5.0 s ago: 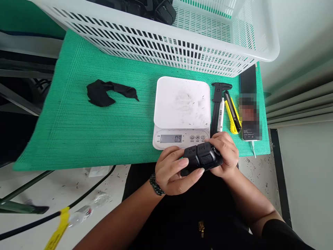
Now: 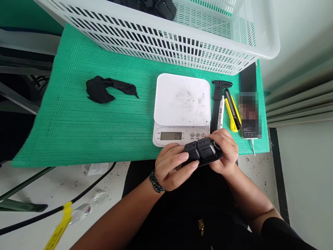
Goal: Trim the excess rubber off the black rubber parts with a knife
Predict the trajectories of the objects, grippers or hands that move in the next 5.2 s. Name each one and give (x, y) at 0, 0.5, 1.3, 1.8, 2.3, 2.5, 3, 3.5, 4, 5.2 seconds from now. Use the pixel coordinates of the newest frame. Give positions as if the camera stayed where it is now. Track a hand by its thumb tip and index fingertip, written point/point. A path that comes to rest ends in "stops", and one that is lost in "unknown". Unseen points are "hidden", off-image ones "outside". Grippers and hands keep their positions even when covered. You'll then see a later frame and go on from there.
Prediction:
left hand: (190, 156)/(194, 164) (187, 154)/(192, 165) (193, 157)/(196, 165) (190, 156)/(195, 165) (195, 157)/(200, 164) (194, 160)/(201, 168) unknown

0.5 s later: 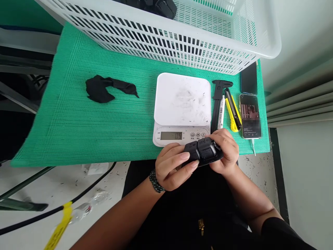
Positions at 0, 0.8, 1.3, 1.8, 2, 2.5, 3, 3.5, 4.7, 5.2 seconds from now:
left hand: (187, 154)/(192, 165) (193, 157)/(196, 165) (190, 156)/(195, 165) (196, 157)/(200, 164) (194, 159)/(201, 168) unknown

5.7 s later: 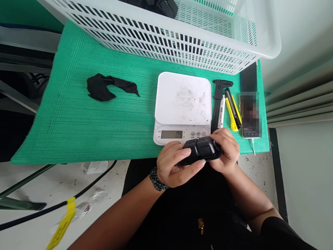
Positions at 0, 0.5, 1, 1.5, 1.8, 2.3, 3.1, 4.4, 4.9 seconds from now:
left hand: (195, 154)/(201, 162) (195, 155)/(201, 162) (195, 155)/(200, 162) (192, 154)/(198, 162) (192, 153)/(198, 161) (191, 152)/(197, 161) (192, 153)/(198, 162) (189, 154)/(194, 163) (200, 152)/(201, 149)

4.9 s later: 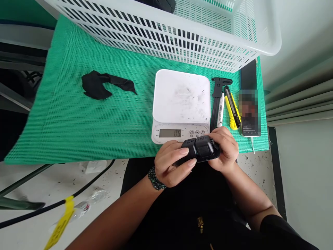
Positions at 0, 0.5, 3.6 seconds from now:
left hand: (199, 151)/(200, 148) (185, 153)/(187, 163) (192, 156)/(191, 164)

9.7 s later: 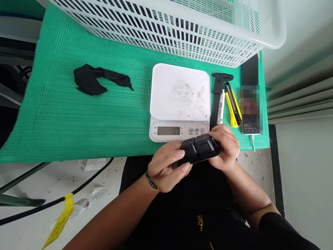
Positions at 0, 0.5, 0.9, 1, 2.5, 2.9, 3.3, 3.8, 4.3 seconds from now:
black molded rubber part: (199, 149) (200, 149) (200, 149) (200, 149) (199, 150) (199, 146) (197, 140) (197, 138) (199, 136)
right hand: (208, 144)/(202, 139) (207, 144)/(202, 140) (208, 144)/(203, 140) (209, 144)/(203, 141) (205, 148)/(203, 137) (204, 144)/(201, 134) (203, 139)/(199, 126) (203, 139)/(199, 125) (205, 138)/(201, 124)

